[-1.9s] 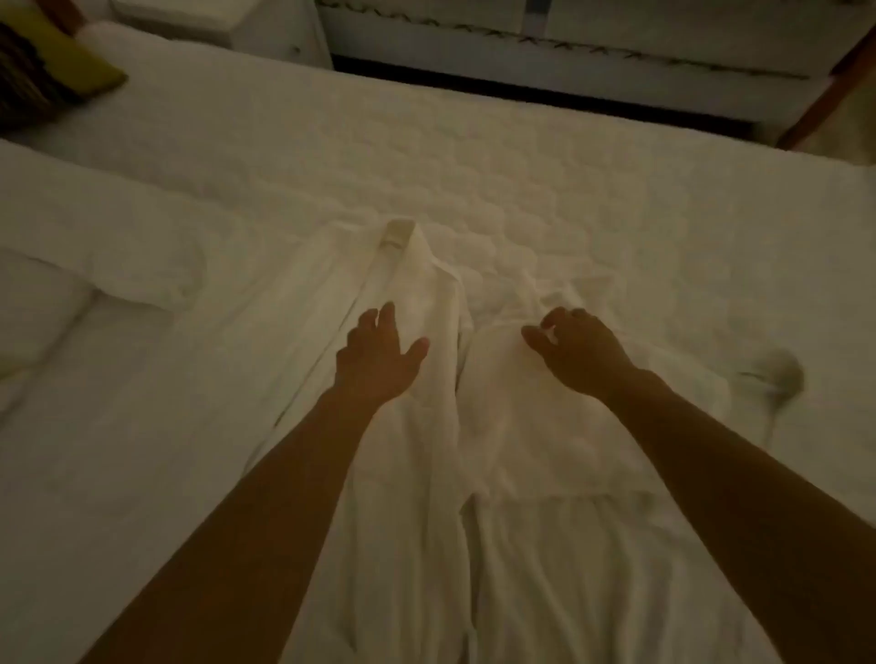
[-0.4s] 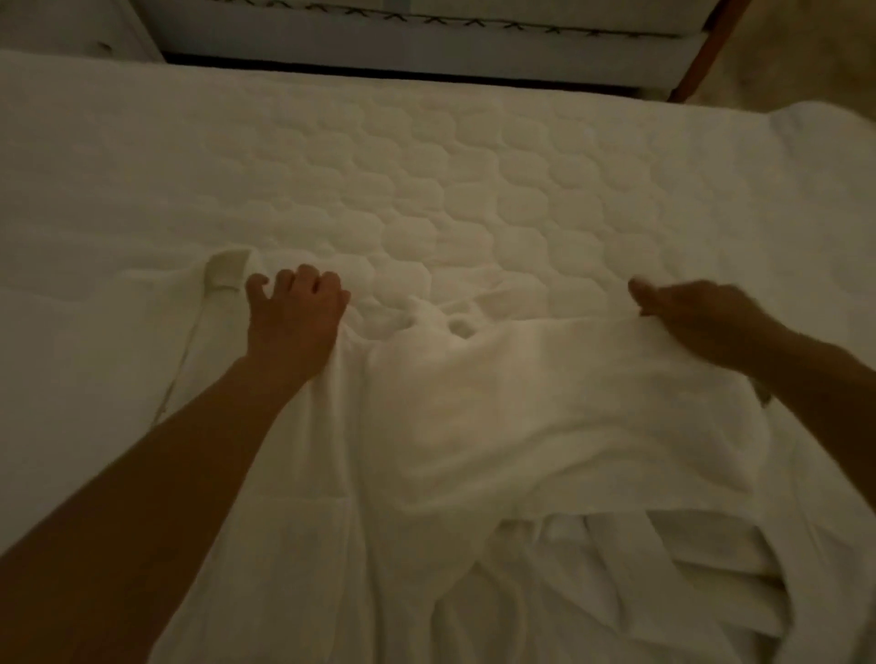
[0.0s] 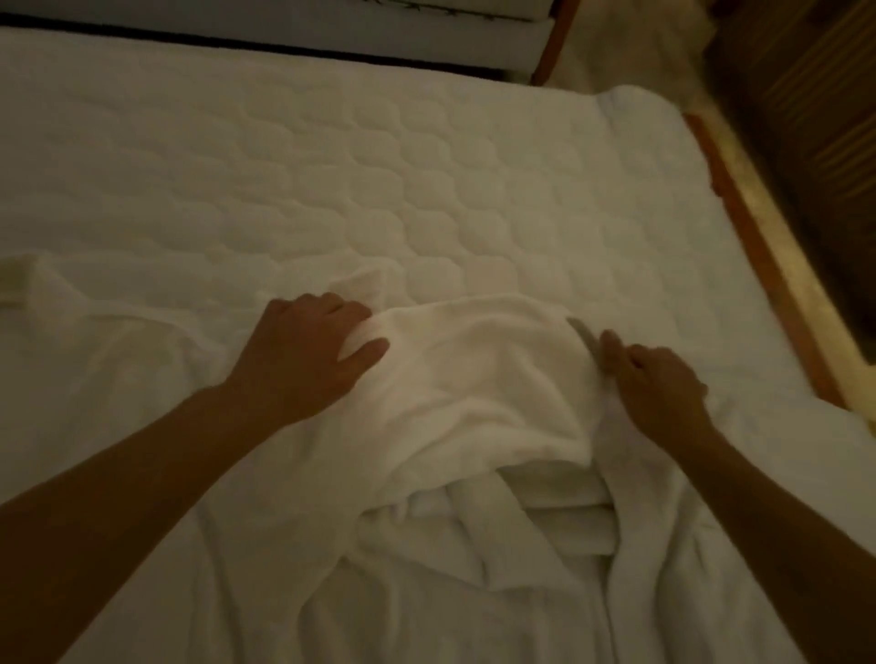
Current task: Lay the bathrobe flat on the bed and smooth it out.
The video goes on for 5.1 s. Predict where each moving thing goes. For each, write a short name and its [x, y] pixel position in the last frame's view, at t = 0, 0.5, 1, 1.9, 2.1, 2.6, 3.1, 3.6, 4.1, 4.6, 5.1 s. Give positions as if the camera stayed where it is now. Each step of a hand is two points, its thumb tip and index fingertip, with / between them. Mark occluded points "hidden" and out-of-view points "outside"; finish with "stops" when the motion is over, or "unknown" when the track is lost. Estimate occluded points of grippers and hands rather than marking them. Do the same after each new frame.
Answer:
white bathrobe: [178, 561] [244, 518] [237, 530] outside outside outside outside outside outside outside outside
left hand: [386, 337]/[366, 321] [362, 284]/[340, 301] [372, 278]/[349, 298] [225, 394]/[202, 342] [201, 391]/[192, 338] outside outside outside outside outside outside
right hand: [604, 332]/[615, 379] [671, 279]/[684, 285] [630, 298]/[651, 308] [299, 397]/[337, 321] [272, 421]/[303, 339] [262, 374]/[298, 385] outside outside outside outside outside

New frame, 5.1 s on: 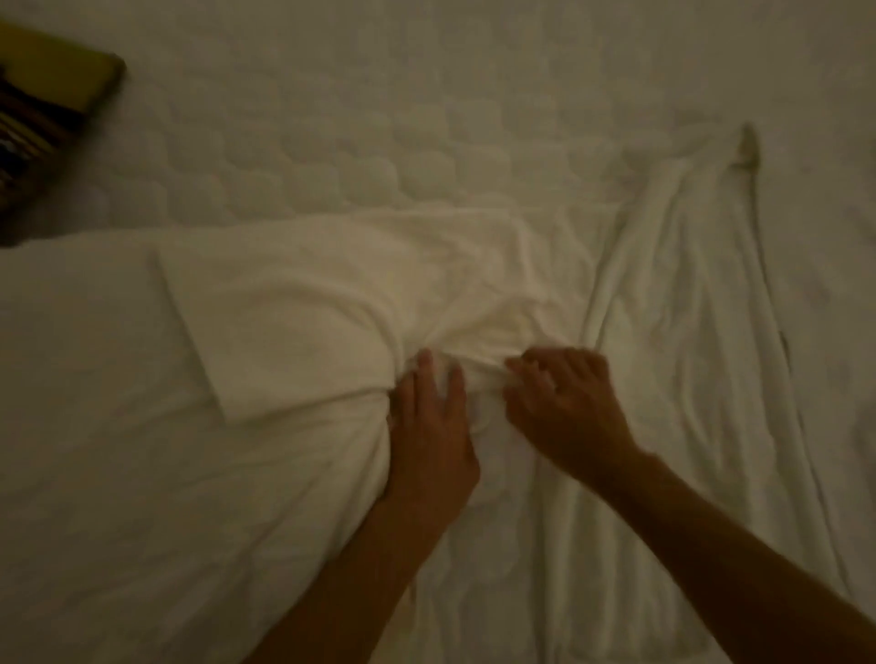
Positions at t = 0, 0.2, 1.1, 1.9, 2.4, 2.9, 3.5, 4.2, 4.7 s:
white bathrobe: [739, 479] [765, 503] [785, 487] [814, 532] [772, 571] [772, 571] [772, 571] outside outside
left hand: [466, 437]/[451, 368] [330, 424]/[358, 355] [193, 216]/[146, 247] [143, 282]/[47, 220] [735, 596]/[739, 532] outside/[772, 606] outside outside outside
right hand: [516, 384]/[516, 353] [498, 412]/[500, 378] [479, 417]/[468, 389] [459, 458]/[463, 384] unknown

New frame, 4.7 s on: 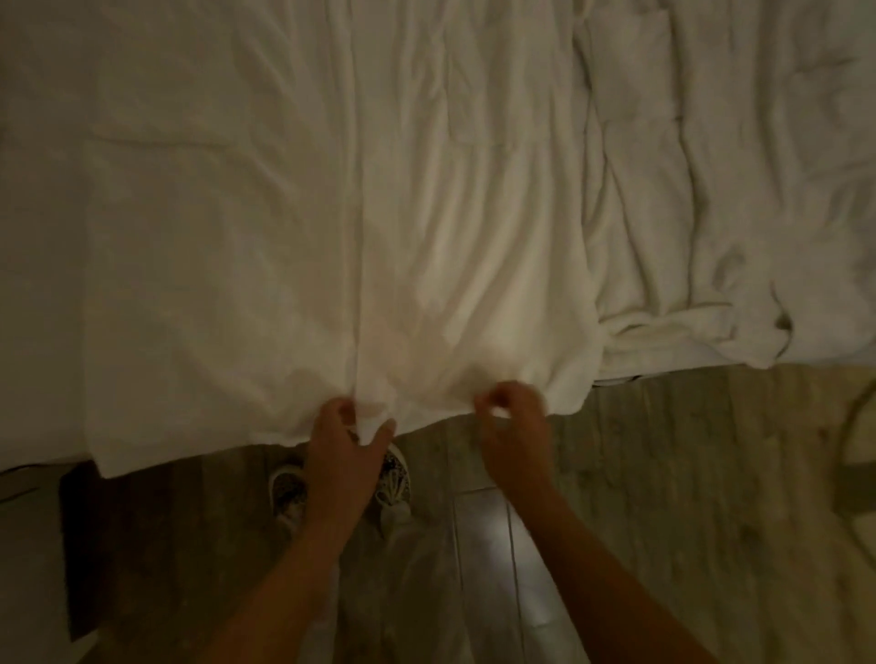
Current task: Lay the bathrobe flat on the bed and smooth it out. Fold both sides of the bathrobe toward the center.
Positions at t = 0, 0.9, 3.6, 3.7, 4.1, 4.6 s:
white bathrobe: [356, 137] [346, 97] hidden [385, 55] [391, 53] [383, 75]
left hand: [391, 417]/[363, 405] [414, 399]/[388, 397] unknown
right hand: [480, 395]/[486, 395] [551, 314]/[580, 271] unknown

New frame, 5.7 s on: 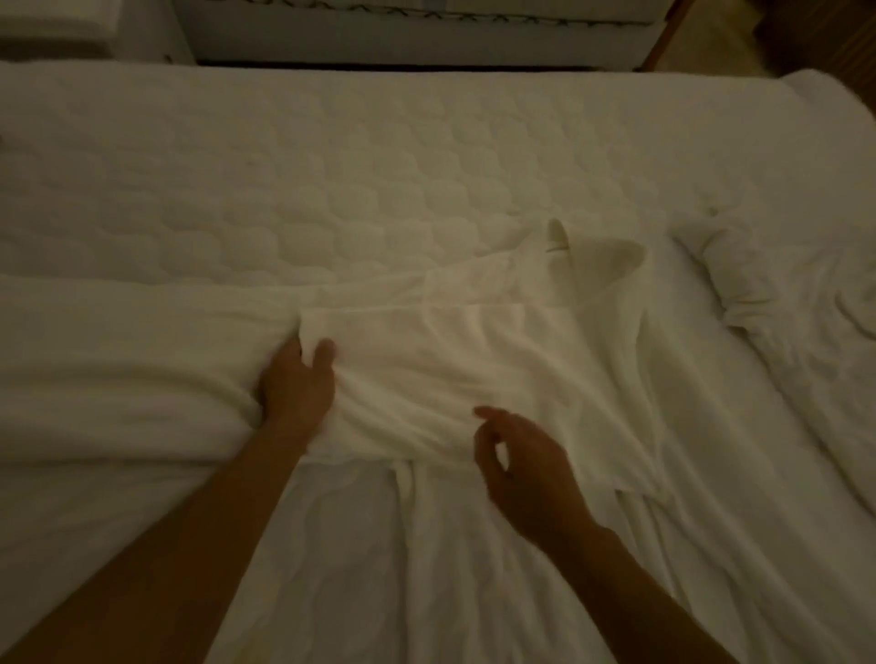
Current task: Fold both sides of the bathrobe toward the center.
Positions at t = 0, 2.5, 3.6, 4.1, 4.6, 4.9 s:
white bathrobe: [534, 507] [505, 445] [497, 426] [490, 503] stops
right hand: [482, 435]/[476, 414] [439, 259]/[461, 268] [510, 220]/[520, 234] [506, 318]/[534, 278] [558, 493]/[582, 443] [617, 592]/[634, 541]

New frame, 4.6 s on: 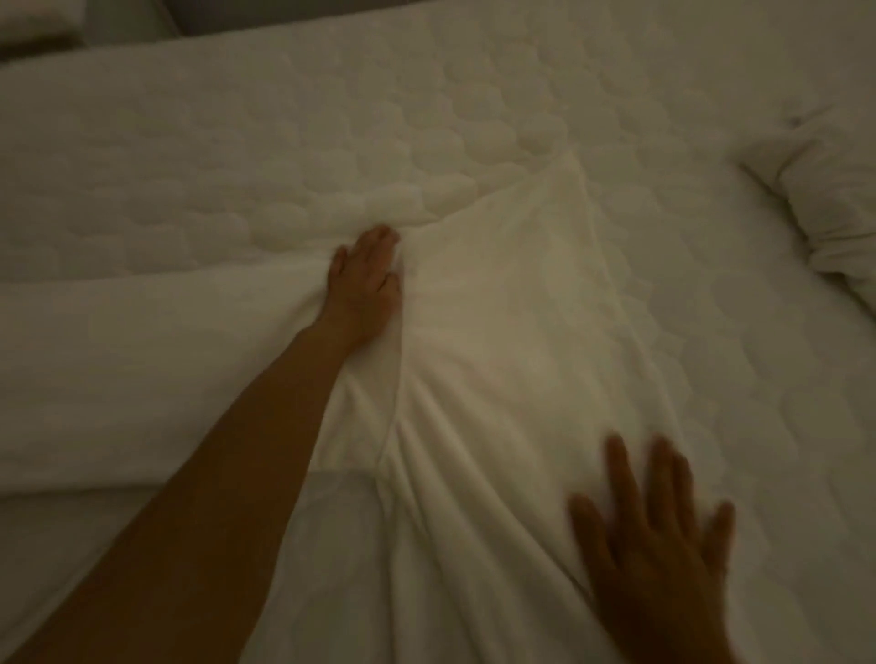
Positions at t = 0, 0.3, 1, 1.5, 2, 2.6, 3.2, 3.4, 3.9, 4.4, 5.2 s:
white bathrobe: [506, 493] [506, 493] [506, 493] [522, 637] outside [523, 622] [543, 586] [535, 575] [523, 558] [510, 553] [522, 504]
left hand: [395, 277]/[391, 238] [488, 288]/[468, 227] outside outside unknown
right hand: [580, 507]/[613, 440] [663, 633]/[687, 562] outside outside unknown

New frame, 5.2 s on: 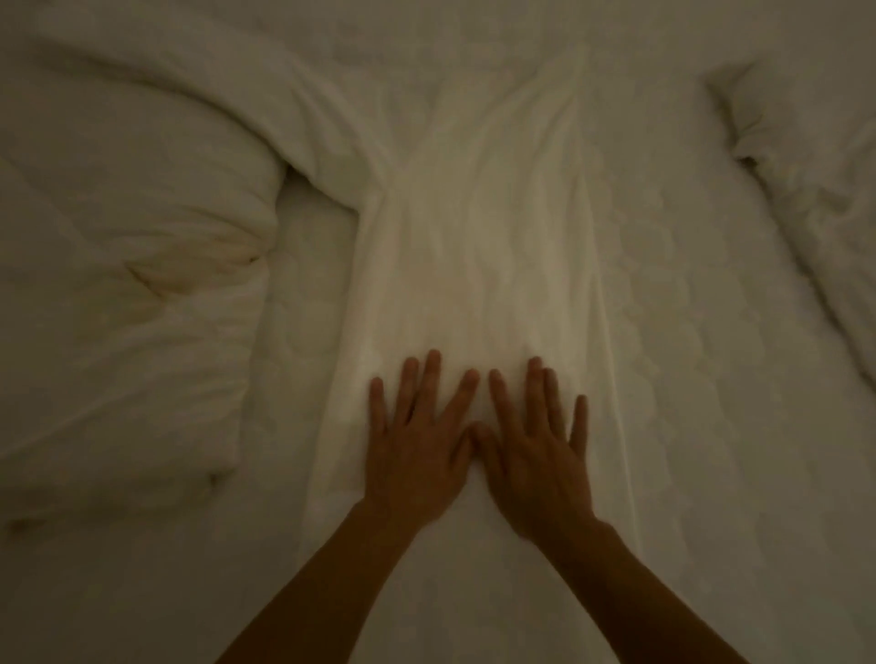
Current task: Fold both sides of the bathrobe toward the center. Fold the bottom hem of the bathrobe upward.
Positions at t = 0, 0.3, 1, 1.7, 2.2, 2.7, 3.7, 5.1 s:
white bathrobe: [472, 383] [472, 383] [472, 383] [472, 383] [472, 383] [472, 383] [472, 383] [464, 338]
left hand: [470, 428]/[465, 373] [461, 276]/[455, 232] [431, 91]/[428, 71] [351, 117]/[352, 79] unknown
right hand: [484, 426]/[504, 371] [473, 275]/[496, 231] [491, 109]/[519, 76] [491, 113]/[517, 76] [482, 98]/[512, 67] [475, 212]/[490, 176] outside outside

